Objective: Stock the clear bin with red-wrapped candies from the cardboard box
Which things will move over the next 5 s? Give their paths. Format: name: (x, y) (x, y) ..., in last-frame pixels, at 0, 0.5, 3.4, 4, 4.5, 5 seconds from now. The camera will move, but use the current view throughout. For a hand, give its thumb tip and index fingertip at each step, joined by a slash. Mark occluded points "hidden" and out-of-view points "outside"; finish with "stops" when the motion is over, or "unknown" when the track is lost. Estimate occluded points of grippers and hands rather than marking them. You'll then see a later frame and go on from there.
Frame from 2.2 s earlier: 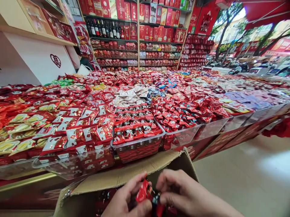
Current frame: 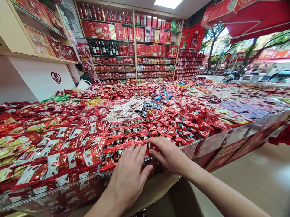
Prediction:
red and black wrapped candy: (147, 148) (147, 149) (140, 153) (140, 153) (140, 153) hidden
red and black wrapped candy: hidden hidden (147, 202) (136, 207) (129, 193) (128, 178)
red and black wrapped candy: hidden hidden (109, 210) outside (108, 203) (86, 215)
left hand: (150, 165)/(148, 148) (152, 167)/(148, 149) (113, 199)/(115, 200) (135, 214)/outside (127, 198)/(117, 188) (108, 199)/(100, 195)
right hand: (155, 150)/(149, 141) (150, 151)/(146, 143) (141, 183)/(144, 189) (139, 195)/(139, 192) (140, 189)/(135, 181) (135, 166)/(136, 171)

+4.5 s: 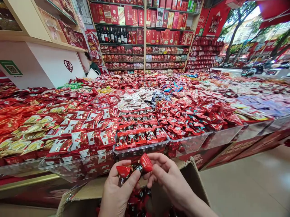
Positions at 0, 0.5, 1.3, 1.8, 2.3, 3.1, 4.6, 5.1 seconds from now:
red and black wrapped candy: (141, 168) (141, 155) (120, 118) hidden hidden hidden hidden hidden
red and black wrapped candy: (124, 174) (106, 180) (97, 172) (104, 173) (120, 165) (129, 121) hidden hidden
left hand: (140, 171)/(130, 164) (124, 170)/(115, 167) (109, 164)/(102, 154) (117, 167)/(101, 147) (126, 173)/(126, 159) (118, 174)/(119, 164) (122, 181)/(126, 174) (121, 180)/(126, 173)
right hand: (152, 165)/(146, 159) (147, 146)/(147, 151) (120, 123)/(120, 124) (106, 174)/(113, 163) (124, 161)/(134, 167) (130, 120)/(134, 123) unknown

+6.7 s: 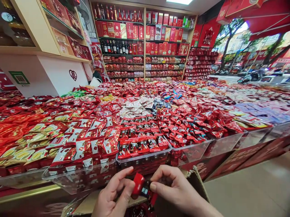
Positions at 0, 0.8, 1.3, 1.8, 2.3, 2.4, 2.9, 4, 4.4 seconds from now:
red and black wrapped candy: (145, 189) (141, 131) (140, 132) (137, 132) (137, 132) (138, 132) (140, 133) (140, 131) hidden
left hand: (132, 183)/(131, 169) (118, 178)/(119, 173) (118, 179)/(120, 174) (119, 179)/(121, 174) (120, 181)/(122, 175) stops
right hand: (151, 185)/(156, 186) (143, 133)/(146, 134) (142, 130)/(143, 132) (134, 132)/(133, 130) (135, 131)/(133, 130) (136, 131)/(134, 129) (139, 134)/(138, 132) (138, 130)/(136, 130) (138, 135)/(134, 125)

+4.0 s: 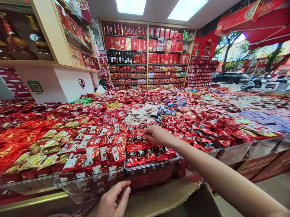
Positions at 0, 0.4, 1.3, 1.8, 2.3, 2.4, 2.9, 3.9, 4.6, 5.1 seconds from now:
left hand: (129, 191)/(130, 185) (129, 190)/(131, 185) (129, 191)/(131, 185) (130, 190)/(131, 184) (130, 191)/(131, 185) (130, 191)/(131, 186) (130, 191)/(131, 185) (130, 190)/(132, 184) (145, 160)/(147, 147) (146, 161)/(147, 150)
right hand: (145, 137)/(143, 137) (145, 142)/(141, 131) (149, 140)/(148, 139) (143, 141)/(149, 138) (142, 140)/(147, 137) (142, 139)/(147, 136) (147, 141)/(148, 136) (152, 146)/(149, 142) (150, 142)/(149, 142) (150, 127)/(149, 127)

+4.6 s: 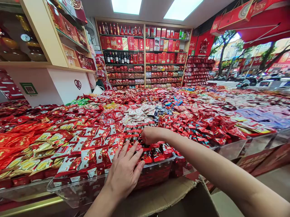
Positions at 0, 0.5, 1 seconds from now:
right hand: (147, 142)/(147, 143) (147, 127)/(146, 128) (146, 139)/(145, 140)

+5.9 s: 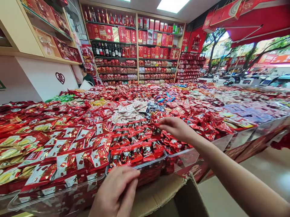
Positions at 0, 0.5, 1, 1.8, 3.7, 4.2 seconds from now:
red and black wrapped candy: (156, 130) (149, 124) hidden hidden hidden hidden
left hand: (137, 181)/(142, 173) (147, 138)/(146, 134) (147, 141)/(148, 134) (155, 143)/(154, 144) unknown
right hand: (159, 128)/(157, 129) (151, 129)/(148, 130) (151, 135)/(147, 133) (161, 153)/(159, 153) unknown

